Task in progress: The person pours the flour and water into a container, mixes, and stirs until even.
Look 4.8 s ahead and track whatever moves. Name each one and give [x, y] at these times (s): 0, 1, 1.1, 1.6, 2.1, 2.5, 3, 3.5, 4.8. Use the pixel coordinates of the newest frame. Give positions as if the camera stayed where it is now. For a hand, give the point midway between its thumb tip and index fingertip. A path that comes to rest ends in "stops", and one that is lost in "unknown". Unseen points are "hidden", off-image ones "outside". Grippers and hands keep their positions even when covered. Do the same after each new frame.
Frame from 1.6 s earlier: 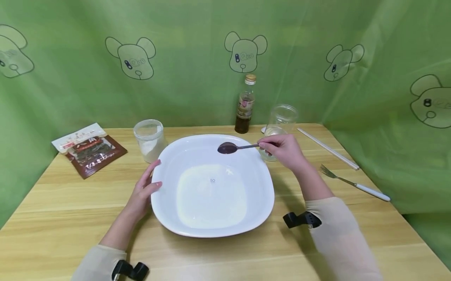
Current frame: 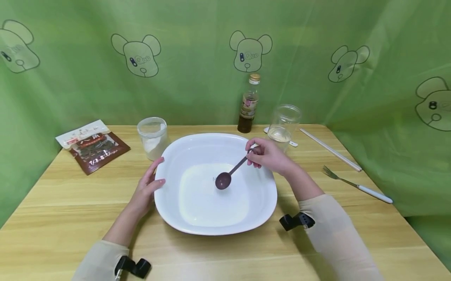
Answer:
dark brown spoon: [235, 168] [223, 160] [219, 163] [234, 163] [211, 170] [236, 175] [214, 164] [238, 181] [249, 168]
right hand: [258, 154] [245, 153] [242, 155] [254, 159] [235, 163] [256, 166] [236, 161] [259, 172] [268, 162]

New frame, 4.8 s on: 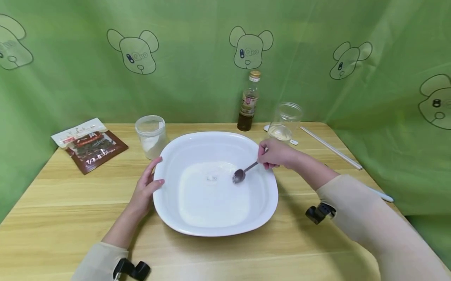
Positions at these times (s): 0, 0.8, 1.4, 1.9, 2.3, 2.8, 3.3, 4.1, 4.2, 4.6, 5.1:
dark brown spoon: [249, 167] [208, 179] [235, 163] [222, 178] [230, 164] [233, 170] [208, 172] [230, 159] [220, 159] [214, 197] [250, 163]
right hand: [269, 161] [231, 174] [255, 160] [245, 173] [251, 162] [255, 165] [233, 169] [251, 157] [242, 158] [239, 185] [269, 157]

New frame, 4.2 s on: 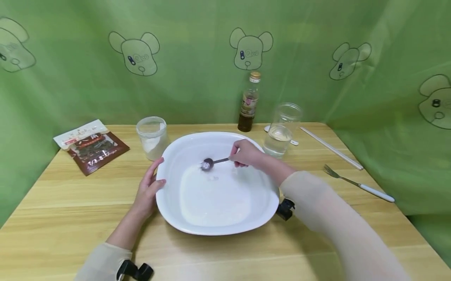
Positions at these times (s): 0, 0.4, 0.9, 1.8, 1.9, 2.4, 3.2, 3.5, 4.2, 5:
dark brown spoon: [221, 160] [215, 197] [251, 163] [214, 196] [226, 200] [251, 161] [220, 197] [247, 187] [208, 180] [221, 163]
right hand: [242, 158] [240, 186] [269, 158] [239, 186] [249, 186] [268, 153] [244, 186] [266, 175] [232, 172] [244, 157]

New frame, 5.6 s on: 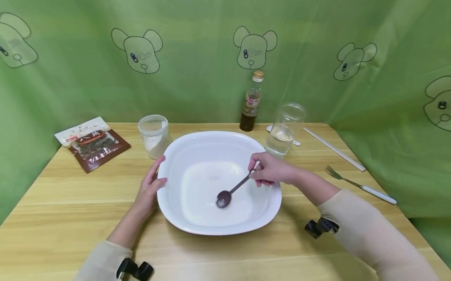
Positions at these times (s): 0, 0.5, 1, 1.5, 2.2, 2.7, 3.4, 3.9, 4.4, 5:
dark brown spoon: [237, 186] [225, 157] [221, 190] [248, 162] [233, 195] [251, 158] [208, 180] [257, 172] [226, 153] [221, 199]
right hand: [260, 173] [247, 152] [245, 176] [270, 154] [255, 178] [271, 148] [233, 169] [275, 158] [246, 147] [243, 180]

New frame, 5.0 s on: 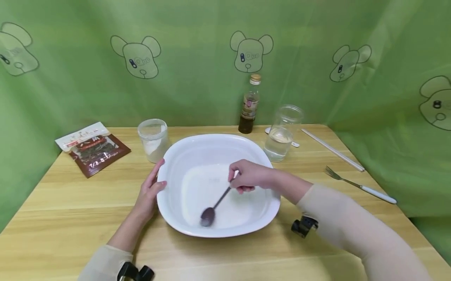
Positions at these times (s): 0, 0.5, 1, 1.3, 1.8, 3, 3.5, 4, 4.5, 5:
dark brown spoon: [220, 201] [242, 160] [206, 174] [233, 174] [213, 163] [205, 180] [257, 184] [223, 157] [232, 191] [241, 161]
right hand: [242, 182] [263, 150] [231, 167] [255, 164] [237, 159] [231, 171] [272, 168] [245, 151] [253, 175] [261, 153]

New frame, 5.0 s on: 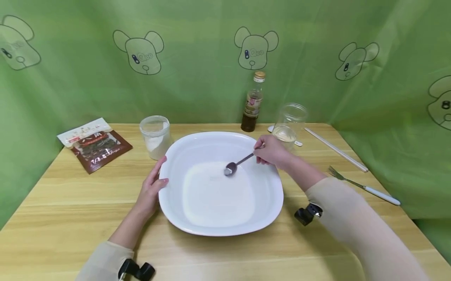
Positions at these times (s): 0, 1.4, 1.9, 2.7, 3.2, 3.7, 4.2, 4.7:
dark brown spoon: [243, 160] [231, 158] [209, 189] [240, 154] [208, 173] [255, 192] [246, 155] [216, 185]
right hand: [264, 151] [254, 152] [236, 178] [262, 148] [233, 168] [271, 174] [263, 146] [240, 172]

